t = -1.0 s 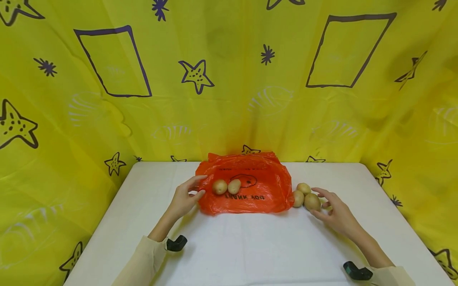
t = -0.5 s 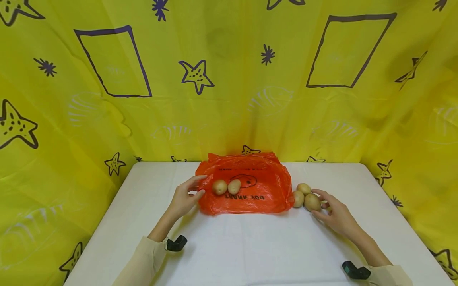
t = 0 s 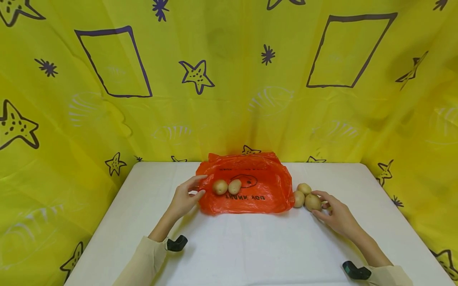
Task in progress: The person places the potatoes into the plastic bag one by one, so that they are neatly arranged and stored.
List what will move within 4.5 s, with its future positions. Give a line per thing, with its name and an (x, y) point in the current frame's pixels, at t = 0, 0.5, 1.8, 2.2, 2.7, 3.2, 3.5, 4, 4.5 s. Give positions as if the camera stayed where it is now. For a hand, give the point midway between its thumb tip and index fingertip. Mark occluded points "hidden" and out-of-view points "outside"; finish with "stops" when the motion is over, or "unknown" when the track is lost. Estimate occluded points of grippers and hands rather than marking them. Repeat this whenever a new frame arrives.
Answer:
yellow potato: (313, 203) (313, 202) (318, 203) (318, 202) (313, 196) (297, 190) (284, 188) (265, 185) (251, 185)
right hand: (316, 204) (317, 204) (322, 204) (322, 204) (317, 198) (300, 192) (288, 190) (269, 187) (255, 186)

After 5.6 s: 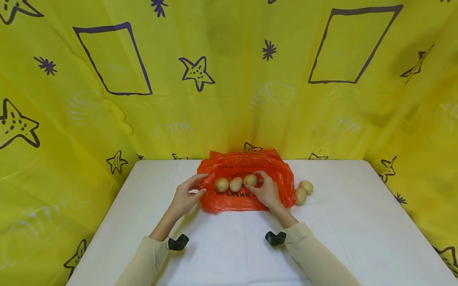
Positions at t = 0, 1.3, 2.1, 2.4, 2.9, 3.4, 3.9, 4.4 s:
right hand: (253, 180) (253, 180) (251, 183) (250, 185) (254, 186) (263, 184) (283, 179) (306, 175)

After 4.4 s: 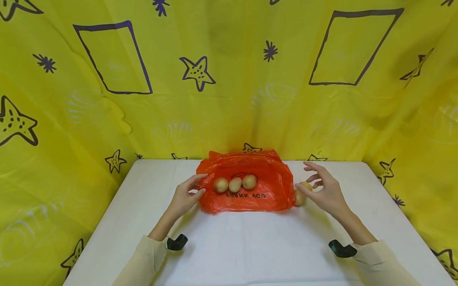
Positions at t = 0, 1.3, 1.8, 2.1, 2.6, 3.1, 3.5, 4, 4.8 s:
yellow potato: (306, 188) (306, 188) (306, 188) (306, 188) (306, 188) (306, 188) (308, 188) (314, 184) (310, 175)
right hand: (305, 176) (314, 184) (310, 186) (309, 187) (309, 188) (309, 188) (311, 188) (319, 184) (315, 176)

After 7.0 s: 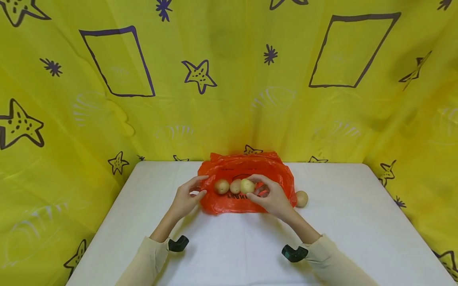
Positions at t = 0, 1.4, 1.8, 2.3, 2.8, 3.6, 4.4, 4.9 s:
yellow potato: (247, 187) (229, 201) stops
right hand: (250, 189) (232, 201) (232, 201) (231, 201) (231, 201) (235, 199) (239, 193) (253, 191)

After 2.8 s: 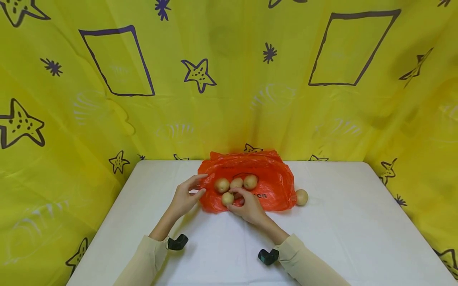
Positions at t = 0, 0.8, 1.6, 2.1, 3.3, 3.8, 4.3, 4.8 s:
right hand: (231, 200) (234, 198) (239, 191) (253, 190) (303, 187) (309, 191) (306, 196) (303, 196)

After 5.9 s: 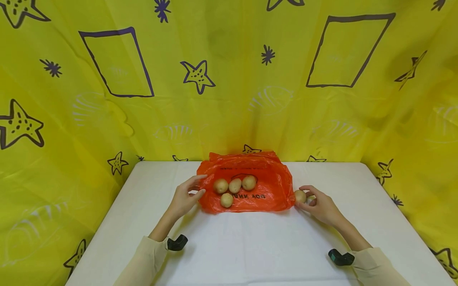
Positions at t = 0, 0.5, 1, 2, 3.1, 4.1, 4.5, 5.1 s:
yellow potato: (300, 198) (300, 198) (302, 198) (314, 184) (308, 183) (276, 187) (264, 189) (251, 193)
right hand: (301, 198) (301, 198) (303, 198) (317, 185) (312, 184) (280, 189) (267, 191) (254, 194)

